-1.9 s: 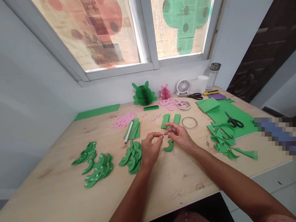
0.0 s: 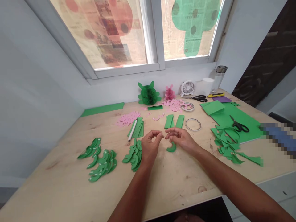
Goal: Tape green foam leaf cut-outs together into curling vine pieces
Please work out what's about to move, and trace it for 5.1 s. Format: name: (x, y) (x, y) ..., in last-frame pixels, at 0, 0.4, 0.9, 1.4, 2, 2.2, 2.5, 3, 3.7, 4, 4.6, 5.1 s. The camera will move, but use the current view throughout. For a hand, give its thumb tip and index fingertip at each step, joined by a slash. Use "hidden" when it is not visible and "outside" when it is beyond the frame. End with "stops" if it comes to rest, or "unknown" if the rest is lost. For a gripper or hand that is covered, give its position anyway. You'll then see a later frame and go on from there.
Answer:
left hand: (162, 134)/(162, 134) (163, 136)/(164, 136) (163, 136)/(164, 136) (162, 136)/(163, 136) (163, 136)/(164, 135) (162, 136)/(163, 135) (163, 136)/(163, 135) (163, 135)/(163, 135) (162, 136)/(163, 137) (162, 136)/(163, 137) (167, 137)/(167, 139) (166, 136)/(167, 138)

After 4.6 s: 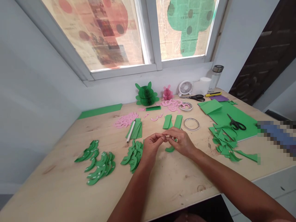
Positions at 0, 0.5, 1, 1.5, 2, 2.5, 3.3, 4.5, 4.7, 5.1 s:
left hand: (166, 137)/(165, 140) (165, 136)/(165, 138) (166, 137)/(165, 138) (164, 137)/(164, 136) (165, 138)/(167, 134) (163, 137)/(166, 136) (163, 136)/(164, 135) (166, 136)/(166, 136) (165, 136)/(168, 136) (164, 135)/(169, 132)
right hand: (168, 138)/(160, 134) (168, 137)/(162, 136) (168, 137)/(164, 138) (169, 135)/(168, 136) (167, 136)/(167, 136) (166, 136)/(164, 137) (167, 133)/(165, 137) (166, 135)/(167, 139) (166, 135)/(168, 139) (169, 129)/(168, 137)

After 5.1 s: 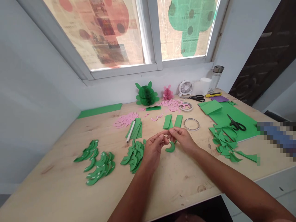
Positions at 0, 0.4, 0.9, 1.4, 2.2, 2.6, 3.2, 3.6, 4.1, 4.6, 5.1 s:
left hand: (164, 135)/(169, 132) (165, 136)/(168, 132) (165, 136)/(169, 132) (166, 137)/(169, 131) (163, 135)/(164, 131) (164, 136)/(165, 132) (166, 138)/(167, 133) (168, 140)/(169, 135) (169, 141)/(169, 136) (168, 141)/(168, 136) (167, 139)/(167, 134)
right hand: (169, 130)/(169, 137) (168, 132)/(168, 136) (168, 133)/(170, 137) (169, 134)/(170, 135) (171, 130)/(171, 132) (171, 130)/(168, 132) outside (257, 219)/outside (237, 214)/(234, 217) outside (235, 183)/(234, 185)

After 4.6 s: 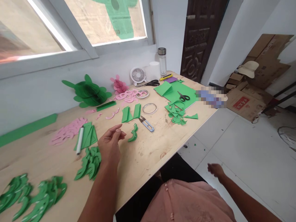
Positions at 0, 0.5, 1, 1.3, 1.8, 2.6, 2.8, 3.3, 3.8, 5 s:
left hand: (121, 131)/(121, 126) (119, 130)/(119, 125) (117, 130)/(120, 125) (119, 130)/(122, 126) (119, 130)/(122, 126) (130, 140)/(131, 139) (131, 139)/(133, 141) (125, 135)/(129, 131) (129, 133)/(131, 135) unknown
right hand: (207, 163)/(209, 167) (192, 139)/(192, 141) (188, 141)/(188, 145) (164, 124)/(164, 130) (223, 99)/(229, 92) (135, 123)/(135, 123) (134, 122)/(134, 123) (136, 120)/(134, 121) (136, 120)/(135, 122) (137, 123)/(136, 127)

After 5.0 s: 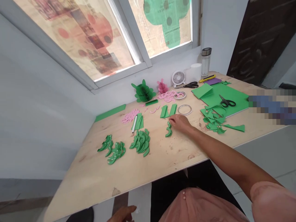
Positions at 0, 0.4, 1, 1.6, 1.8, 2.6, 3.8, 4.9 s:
thin white tape roll: (185, 109) (185, 109) (185, 109) (183, 110) (184, 109) (165, 114) (158, 125) (155, 130)
blue-handled thread snips: (169, 122) (169, 122) (169, 122) (169, 122) (169, 122) hidden hidden (176, 123)
right hand: (172, 121)/(170, 124) (171, 122)/(170, 125) (172, 120)/(169, 118) (178, 108)/(178, 110) (181, 110)/(180, 111) (165, 119)/(163, 120) (160, 122)/(160, 123) (176, 123)/(180, 122)

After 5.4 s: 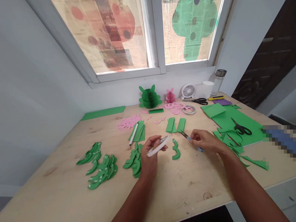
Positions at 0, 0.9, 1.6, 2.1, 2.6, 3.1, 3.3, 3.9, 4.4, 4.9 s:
thin white tape roll: (158, 147) (154, 142) (158, 146) (159, 146) (159, 144) (173, 156) (183, 157) hidden hidden (192, 135)
blue-handled thread snips: (191, 141) (181, 137) (178, 138) (178, 139) (178, 138) (189, 130) (195, 127) (200, 125) (183, 137) (178, 139)
small snippet of white tape: hidden hidden hidden hidden hidden (177, 125) (182, 120) (187, 119) (170, 135) (167, 137)
left hand: (161, 140)/(161, 137) (162, 140)/(161, 137) (162, 141)/(161, 138) (163, 141)/(163, 138) (164, 142)/(164, 139) (170, 146)/(170, 144) (181, 147)/(182, 146) (184, 133)/(190, 130) (168, 137)/(169, 138) (168, 138)/(168, 142)
right hand: (191, 142)/(192, 141) (178, 140)/(174, 137) (178, 140)/(172, 138) (178, 139)/(170, 140) (178, 140)/(170, 138) (185, 134)/(182, 128) (190, 130)/(187, 123) (195, 128)/(192, 121) (181, 141)/(178, 132) (178, 143)/(174, 134)

